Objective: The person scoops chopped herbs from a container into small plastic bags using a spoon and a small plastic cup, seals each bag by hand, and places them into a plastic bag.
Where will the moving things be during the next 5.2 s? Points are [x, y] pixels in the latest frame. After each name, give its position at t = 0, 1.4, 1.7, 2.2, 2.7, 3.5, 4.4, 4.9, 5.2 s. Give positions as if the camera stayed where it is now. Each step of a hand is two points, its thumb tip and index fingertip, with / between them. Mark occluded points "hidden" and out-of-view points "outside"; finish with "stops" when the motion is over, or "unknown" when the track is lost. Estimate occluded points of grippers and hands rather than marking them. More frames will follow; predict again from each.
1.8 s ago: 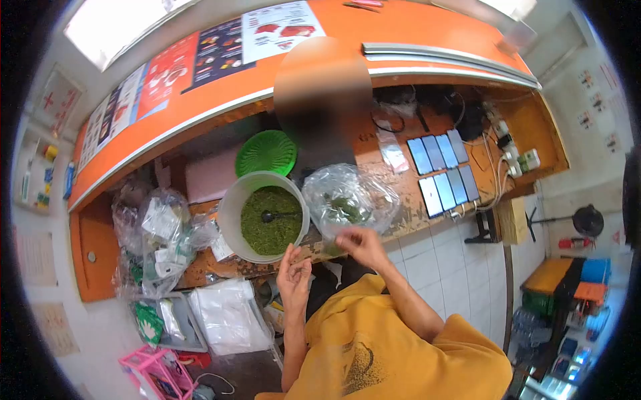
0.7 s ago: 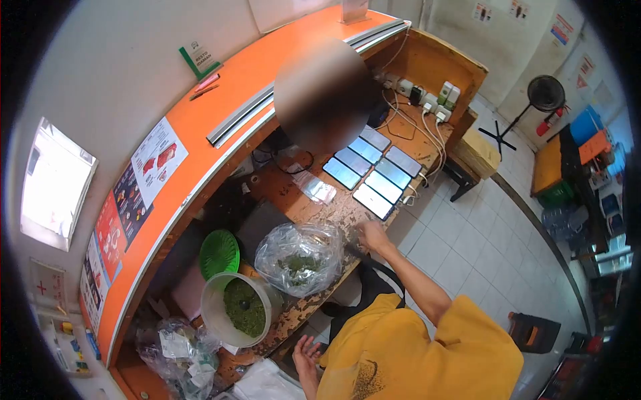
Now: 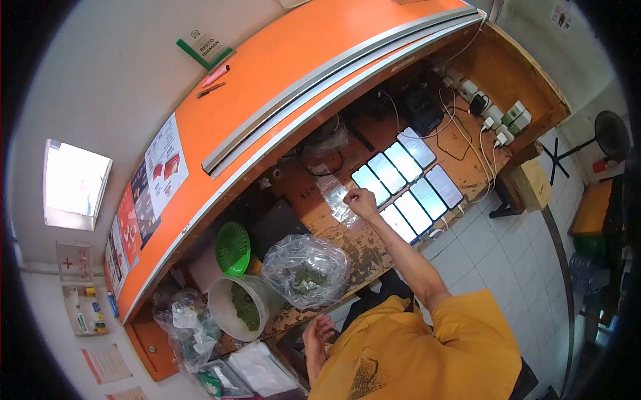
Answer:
black spoon: [250, 300] [250, 300] [250, 300] [250, 300] [250, 300] [250, 300] [241, 314] [242, 314] [242, 306]
small clear plastic bag: [344, 207] [322, 336] [337, 341] [343, 349] [308, 345] [250, 350] [225, 365] [210, 344] [211, 330]
left hand: [313, 320]/[322, 315] [327, 332]/[324, 332] [345, 338]/[345, 334] [346, 349]/[346, 344] [301, 346]/[304, 328] [256, 363]/[241, 343] [229, 363]/[217, 357] [217, 347]/[203, 339] [218, 332]/[204, 324]
right hand: [349, 201]/[347, 200] [324, 344]/[329, 339] [340, 351]/[347, 344] [342, 363]/[347, 357] [313, 353]/[317, 346] [259, 356]/[252, 348] [246, 317]/[248, 314] [248, 315]/[248, 316] [248, 308]/[248, 306]

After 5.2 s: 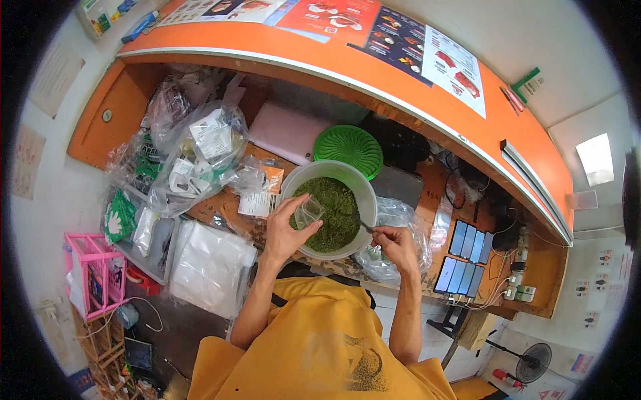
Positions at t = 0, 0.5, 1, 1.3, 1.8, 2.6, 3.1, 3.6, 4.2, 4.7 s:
black spoon: [360, 223] [364, 220] [360, 228] [350, 219] [336, 204] stops
small clear plastic bag: [309, 211] [325, 207] [324, 208] [336, 209] [402, 269] hidden hidden hidden hidden hidden
small clear plastic bag: hidden hidden hidden hidden hidden hidden [438, 247] [444, 264] [416, 281] [409, 283]
left hand: [319, 223]/[307, 194] [332, 218]/[323, 193] [330, 219]/[321, 191] [336, 228]/[325, 192] [394, 261]/[390, 258] [408, 261]/[410, 242] [405, 278]/[408, 250] [440, 259]/[440, 256] [416, 277]/[411, 276] [409, 281]/[403, 279]
right hand: [377, 234]/[370, 230] [379, 236]/[378, 227] [370, 235]/[371, 226] [338, 223]/[343, 215] [411, 282]/[425, 274] [438, 275]/[444, 272] [441, 250]/[442, 250] [446, 265]/[452, 268] [425, 287]/[430, 281] [415, 289]/[423, 281]

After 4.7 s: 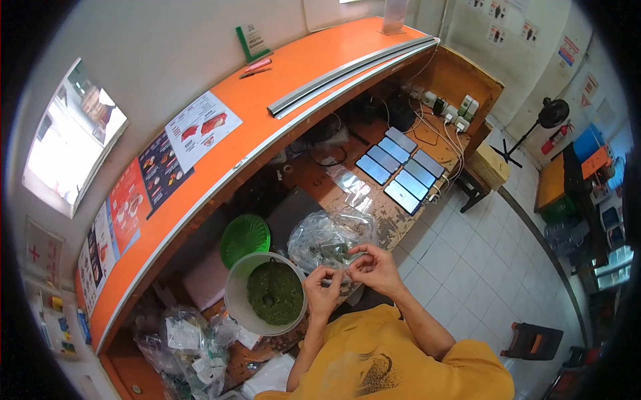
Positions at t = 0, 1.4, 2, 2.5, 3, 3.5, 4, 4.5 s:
black spoon: [268, 287] [268, 287] [269, 289] [275, 313] [282, 308] [279, 293] [258, 286] hidden
small clear plastic bag: [343, 271] [306, 319] [264, 361] [253, 356] [241, 340] [238, 328] [252, 300] [245, 303]
left hand: [341, 270]/[337, 275] [313, 329]/[290, 304] [277, 358]/[254, 353] [264, 355]/[242, 351] [252, 339]/[228, 335] [249, 329]/[227, 325] [261, 300]/[240, 295] [259, 299]/[234, 298]
right hand: [350, 270]/[350, 256] [314, 320]/[308, 312] [275, 280]/[275, 280] [284, 302]/[285, 300] [292, 302]/[293, 300] [289, 282]/[288, 279] [279, 283]/[274, 278] [256, 299]/[249, 292]

